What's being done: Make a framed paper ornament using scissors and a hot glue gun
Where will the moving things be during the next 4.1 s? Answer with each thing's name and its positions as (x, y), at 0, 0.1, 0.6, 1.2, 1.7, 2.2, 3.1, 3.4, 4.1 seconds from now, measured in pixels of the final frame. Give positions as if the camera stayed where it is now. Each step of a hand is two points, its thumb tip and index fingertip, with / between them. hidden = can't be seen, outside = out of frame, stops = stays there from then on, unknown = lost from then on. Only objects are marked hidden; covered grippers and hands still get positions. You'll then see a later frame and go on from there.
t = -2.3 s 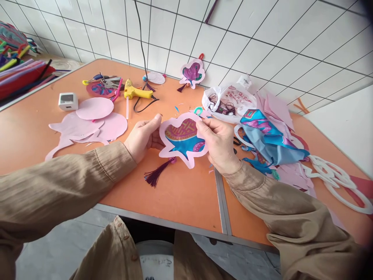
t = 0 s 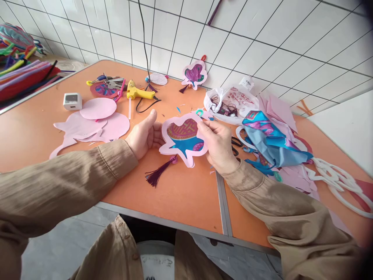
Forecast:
pink cut-out frame: (185, 138) (185, 137) (183, 137) (193, 155) (193, 166) stops
blue and purple ornament with tassel: (183, 139) (183, 138) (179, 138) (170, 123) (164, 119) (168, 132) (177, 156) stops
small blue fabric scrap: hidden hidden (211, 118) (211, 118) (211, 118) (211, 118) (215, 118) (223, 112) (225, 107)
left hand: (157, 107)/(174, 133) (159, 109)/(173, 132) (165, 123)/(168, 130) (156, 113)/(159, 117) (148, 109)/(150, 110) unknown
right hand: (197, 122)/(197, 130) (197, 121)/(198, 131) (197, 119)/(196, 133) (195, 132)/(196, 143) (203, 136)/(201, 139) (222, 120)/(217, 119) (215, 123)/(213, 124) (225, 115)/(230, 117) (228, 106)/(234, 108)

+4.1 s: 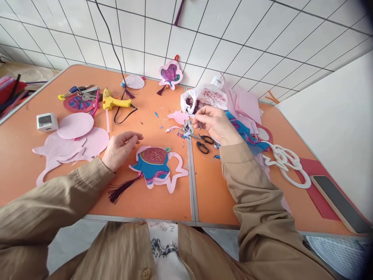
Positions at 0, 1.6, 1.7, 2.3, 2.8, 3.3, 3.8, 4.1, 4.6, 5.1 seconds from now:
small blue fabric scrap: (192, 117) (163, 125) (162, 124) (159, 123) (156, 119) (164, 130) (164, 132) (163, 124) (166, 133) (171, 135)
black-handled scissors: (199, 140) hidden (196, 139) (195, 133) (190, 128) (186, 137) (186, 139) (186, 129) (176, 128) (185, 125)
left hand: (140, 137)/(142, 139) (165, 131)/(159, 130) (164, 131)/(159, 130) (158, 129)/(157, 129) (155, 125)/(153, 124) (161, 134)/(164, 134) (160, 136)/(164, 136) (161, 130)/(160, 129) (167, 131)/(170, 135) (173, 148)/(172, 145)

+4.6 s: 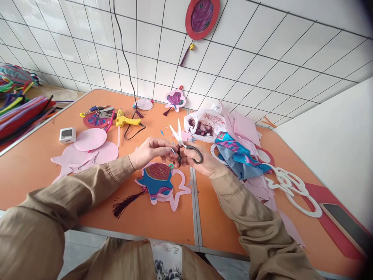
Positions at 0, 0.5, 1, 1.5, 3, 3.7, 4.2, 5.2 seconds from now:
small blue fabric scrap: (173, 150) (177, 152) (174, 154) (170, 157) (159, 148) (159, 149) (161, 153) (162, 149)
black-handled scissors: (182, 145) (190, 144) (186, 146) (185, 147) (181, 159) (178, 161) (177, 163) (184, 152)
left hand: (174, 148)/(176, 152) (178, 164)/(177, 161) (172, 164)/(178, 141) (167, 163)/(163, 164) (161, 151)/(156, 150) (160, 150)/(155, 150) (162, 157)/(157, 156) (162, 155)/(159, 154)
right hand: (183, 150)/(176, 149) (179, 153)/(183, 144) (174, 156)/(179, 145) (175, 156)/(178, 147) (192, 163)/(174, 167) (188, 167)/(171, 169) (183, 169)/(171, 168) (183, 160)/(182, 152)

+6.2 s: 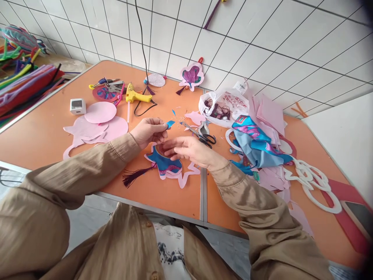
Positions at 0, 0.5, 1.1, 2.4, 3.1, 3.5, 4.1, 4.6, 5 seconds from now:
small blue fabric scrap: (170, 124) (174, 130) (176, 139) (163, 143) (166, 138) (162, 134) (160, 143) stops
left hand: (170, 126)/(167, 129) (174, 134)/(170, 136) (176, 142)/(172, 143) (157, 134)/(155, 138) (164, 138)/(160, 142) (165, 135)/(160, 138) (160, 133)/(152, 143) (153, 141)/(153, 142) (151, 145)/(155, 151)
right hand: (173, 148)/(167, 143) (177, 144)/(174, 128) (179, 140)/(173, 135) (169, 140)/(172, 145) (168, 137)/(171, 142) (169, 138)/(164, 139) (166, 142)/(165, 141) (169, 138)/(164, 138) (173, 140)/(166, 144)

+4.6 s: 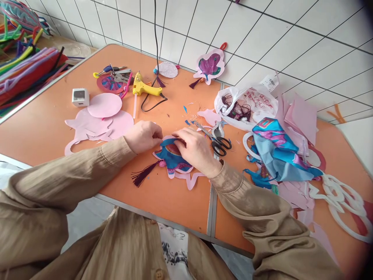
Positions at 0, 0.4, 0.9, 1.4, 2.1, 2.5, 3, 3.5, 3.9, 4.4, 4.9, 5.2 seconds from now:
blue and purple ornament with tassel: (174, 156) (174, 156) (174, 156) (174, 156) (174, 156) (171, 156) (172, 160) (173, 160) (172, 161) (171, 164) stops
left hand: (160, 141)/(160, 142) (157, 146)/(161, 151) (158, 143)/(161, 148) (160, 134)/(160, 136) (171, 140)/(167, 138) (168, 141)/(163, 142) (171, 143)/(165, 145) (173, 143)/(166, 147) (173, 143)/(163, 148) (177, 146)/(162, 148) (175, 145)/(163, 147) (179, 143)/(161, 147)
right hand: (178, 139)/(172, 139) (183, 142)/(174, 144) (181, 141)/(172, 143) (182, 138)/(176, 136) (181, 139)/(175, 133) (178, 141)/(172, 136) (177, 139)/(177, 144) (182, 134)/(180, 139) (178, 138)/(177, 142) (178, 139)/(179, 144) (178, 138)/(181, 146) (182, 136)/(182, 144)

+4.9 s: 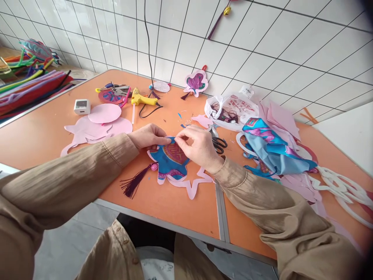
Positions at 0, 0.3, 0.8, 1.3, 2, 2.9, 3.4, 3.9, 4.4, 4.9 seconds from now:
small blue fabric scrap: (171, 139) (173, 139) (177, 135) (177, 133) (191, 95) (195, 94) (193, 99) stops
black-handled scissors: (214, 140) (214, 140) (214, 140) (207, 137) (219, 115) (200, 112) (200, 116) (198, 117) (197, 119) (196, 119)
left hand: (174, 144)/(162, 146) (178, 141)/(161, 146) (176, 133)/(173, 136) (180, 140)/(171, 142) (196, 103)/(188, 103) (193, 98)/(190, 103) (193, 103)/(191, 108) (191, 104)/(191, 109) stops
right hand: (177, 137)/(180, 144) (180, 134)/(181, 142) (179, 133)/(180, 139) (217, 142)/(207, 138) (211, 132)/(209, 118) (198, 116)/(192, 123) (194, 120)/(192, 128) (192, 121)/(192, 130) stops

